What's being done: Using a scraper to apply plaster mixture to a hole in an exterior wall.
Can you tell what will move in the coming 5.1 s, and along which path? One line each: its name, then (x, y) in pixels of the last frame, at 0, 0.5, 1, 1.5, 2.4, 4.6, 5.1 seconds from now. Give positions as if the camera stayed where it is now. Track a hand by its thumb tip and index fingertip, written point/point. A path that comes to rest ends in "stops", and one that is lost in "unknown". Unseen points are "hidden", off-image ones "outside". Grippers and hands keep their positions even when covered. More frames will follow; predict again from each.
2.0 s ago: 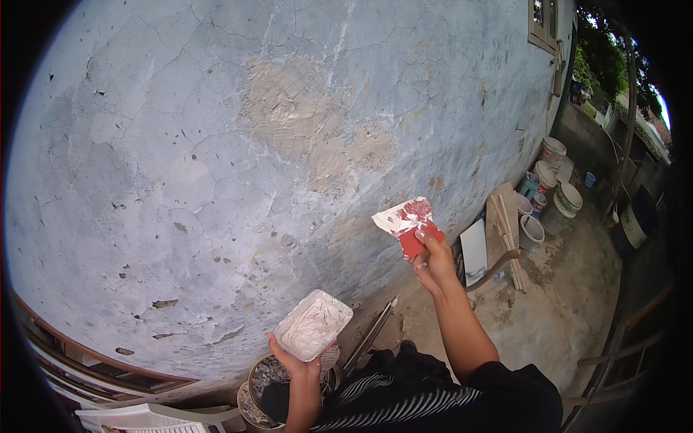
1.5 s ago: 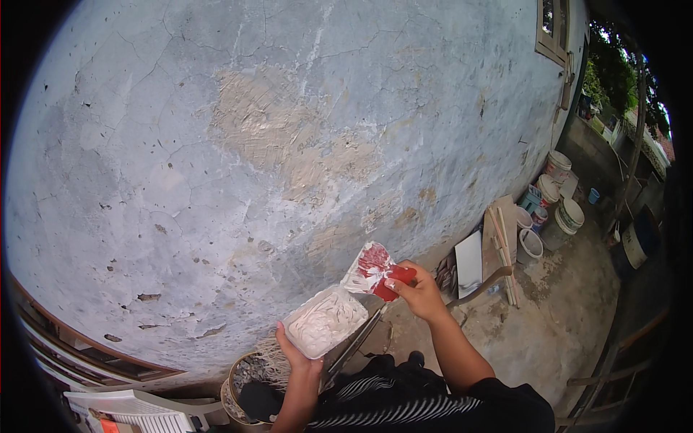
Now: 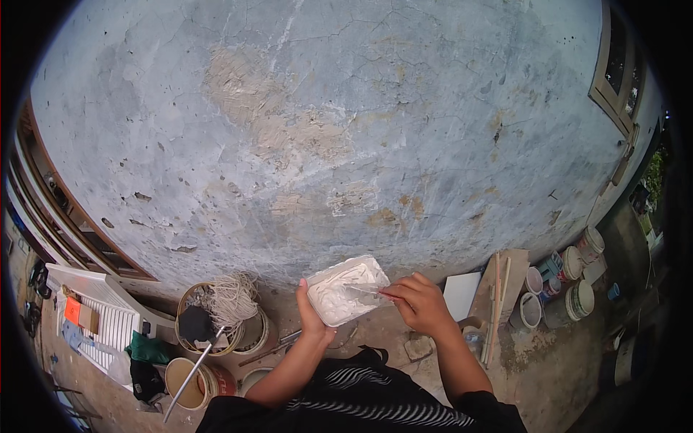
white rectangular tub of plaster: (346, 290) (337, 278) (330, 273) (308, 265) (323, 283) (294, 262) (298, 260)
red plastic scraper: (371, 290) (378, 299) (381, 259) (400, 265) (376, 249) (389, 212) (377, 214)
left hand: (299, 280)/(333, 273) (288, 269)/(320, 261) (284, 275)/(311, 257) (261, 279)/(282, 256) (275, 287)/(305, 271) (250, 256)/(281, 250) (253, 255)/(284, 248)
right hand: (394, 303)/(382, 293) (403, 310)/(385, 300) (395, 261)/(390, 255) (412, 268)/(408, 262) (395, 264)/(381, 248) (397, 215)/(396, 211) (386, 223)/(383, 215)

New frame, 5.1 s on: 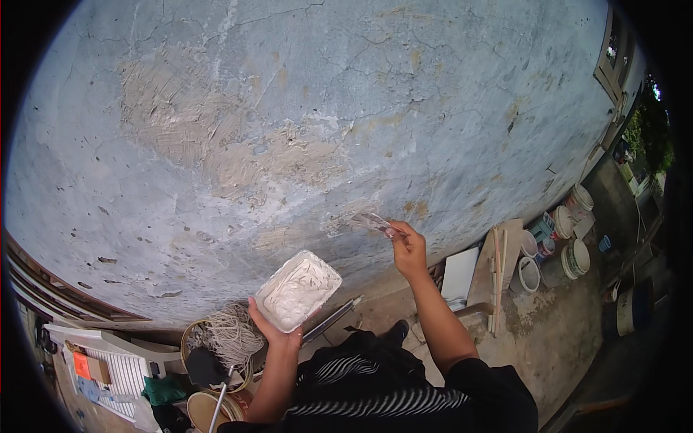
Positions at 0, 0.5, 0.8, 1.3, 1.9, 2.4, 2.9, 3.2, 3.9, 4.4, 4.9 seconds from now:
white rectangular tub of plaster: (297, 291) (295, 292) (291, 290) (292, 291) (294, 294) (298, 290) (307, 289) (300, 290) (282, 297) (289, 294) (289, 295)
left hand: (247, 299)/(278, 279) (243, 299)/(274, 279) (241, 300)/(271, 279) (240, 300)/(271, 279) (246, 302)/(273, 282) (247, 299)/(275, 278) (256, 295)/(285, 275) (251, 297)/(281, 277) (234, 309)/(263, 288) (240, 304)/(269, 284) (239, 306)/(270, 284)
right hand: (389, 234)/(385, 226) (387, 238)/(382, 230) (382, 241)/(378, 233) (383, 238)/(378, 231) (385, 241)/(380, 233) (382, 236)/(379, 229) (383, 236)/(378, 231) (388, 237)/(382, 229) (382, 246)/(372, 233) stops

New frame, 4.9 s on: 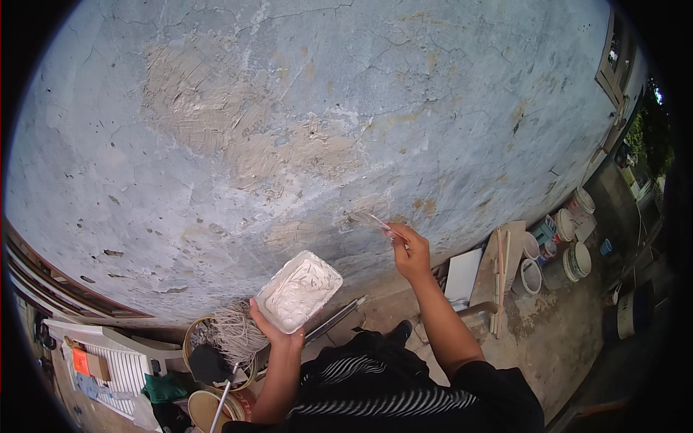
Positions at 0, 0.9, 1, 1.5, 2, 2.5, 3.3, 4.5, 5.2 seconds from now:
white rectangular tub of plaster: (298, 291) (297, 293) (300, 292) (296, 294) (298, 292) (308, 291) (304, 297) (323, 301) (322, 301)
red plastic scraper: (384, 226) (376, 226) (382, 220) (380, 229) (393, 229) (393, 221) (398, 223) (394, 217) (392, 219)
left hand: (248, 301)/(278, 280) (247, 302)/(277, 281) (248, 301)/(278, 280) (245, 303)/(275, 280) (247, 301)/(278, 279) (256, 299)/(287, 277) (256, 301)/(286, 283) (274, 317)/(298, 291) (272, 320)/(296, 293)

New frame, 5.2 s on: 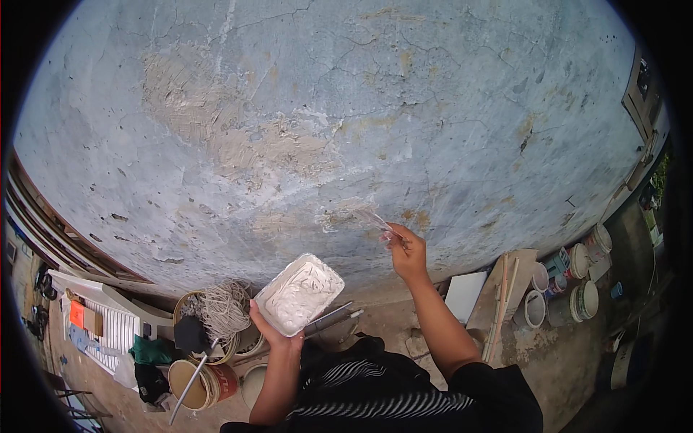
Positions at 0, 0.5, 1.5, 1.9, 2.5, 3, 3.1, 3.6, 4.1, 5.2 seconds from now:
white rectangular tub of plaster: (299, 293) (308, 294) (310, 286) (320, 279) (304, 279) (321, 282) (324, 284) (324, 290) (316, 283) (320, 284)
red plastic scraper: (381, 224) (393, 228) (387, 236) (376, 259) (406, 246) (378, 251) (377, 253) (361, 258) (363, 257) (377, 261)
left hand: (247, 302)/(277, 280) (256, 300)/(283, 280) (260, 291)/(288, 273) (271, 280)/(301, 265) (254, 282)/(288, 263) (265, 278)/(297, 264) (270, 278)/(301, 266) (273, 279)/(307, 269) (265, 275)/(296, 264) (275, 280)/(305, 270)
right hand: (387, 237)/(381, 225) (396, 239)/(390, 225) (391, 248)/(387, 240) (378, 275)/(374, 271) (410, 260)/(403, 259) (387, 263)/(384, 256) (385, 257)/(382, 251) (376, 260)/(370, 254) (380, 264)/(375, 255) (388, 268)/(382, 264)

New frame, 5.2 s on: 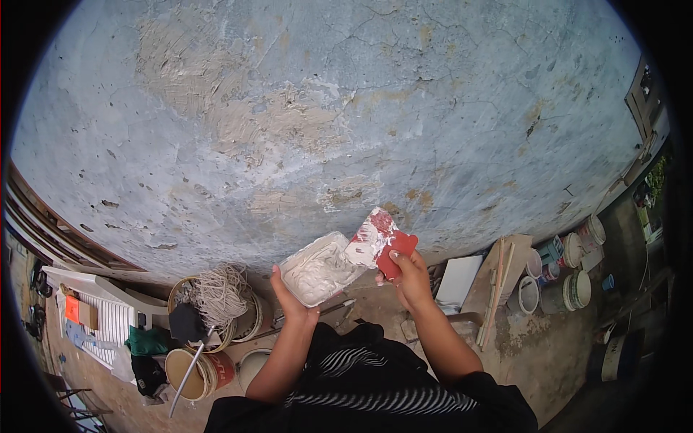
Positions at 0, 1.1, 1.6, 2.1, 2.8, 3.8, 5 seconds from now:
white rectangular tub of plaster: (322, 268) (300, 254) (300, 256) (294, 259) (294, 262) (308, 247) (300, 249)
red plastic scraper: (381, 244) (391, 211) (401, 208) (386, 213) (393, 210) (371, 240) (357, 240)
left hand: (275, 265)/(306, 254) (254, 240)/(287, 236) (255, 243)/(288, 240) (247, 247)/(281, 242) (246, 250)/(281, 244) (264, 229)/(300, 225) (251, 230)/(287, 224)
right hand: (392, 251)/(386, 247) (391, 209)/(386, 205) (402, 214)/(397, 206) (387, 210)/(381, 209) (402, 209)/(397, 208) (370, 256)/(371, 239) (371, 254)/(374, 246)

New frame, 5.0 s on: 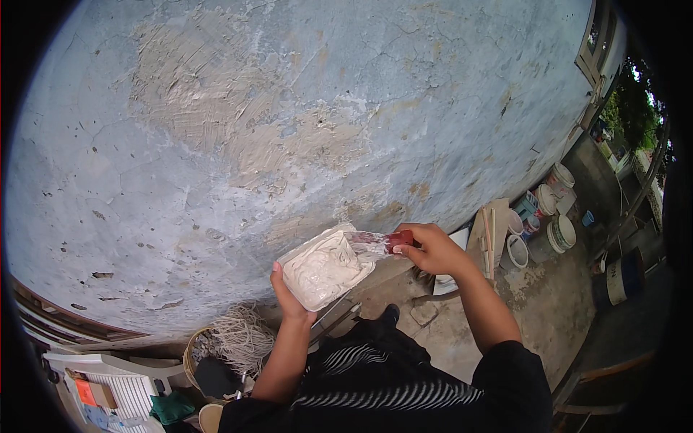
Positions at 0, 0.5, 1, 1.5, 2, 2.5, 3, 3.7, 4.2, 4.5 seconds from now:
white rectangular tub of plaster: (324, 267) (325, 269) (327, 270) (320, 275) hidden hidden hidden (313, 278) stops
red plastic scraper: (380, 242) (374, 248) (381, 240) (388, 224) (384, 220) (380, 211) (397, 212) (387, 204) (396, 216) (385, 217)
right hand: (398, 251)/(397, 244) (388, 254)/(378, 249) (393, 246)/(386, 242) (395, 228)/(387, 226) (388, 225)/(381, 224) (387, 208)/(381, 209) (405, 216)/(401, 215) (391, 195)/(387, 200) (404, 218)/(402, 217) (389, 217)/(384, 219)

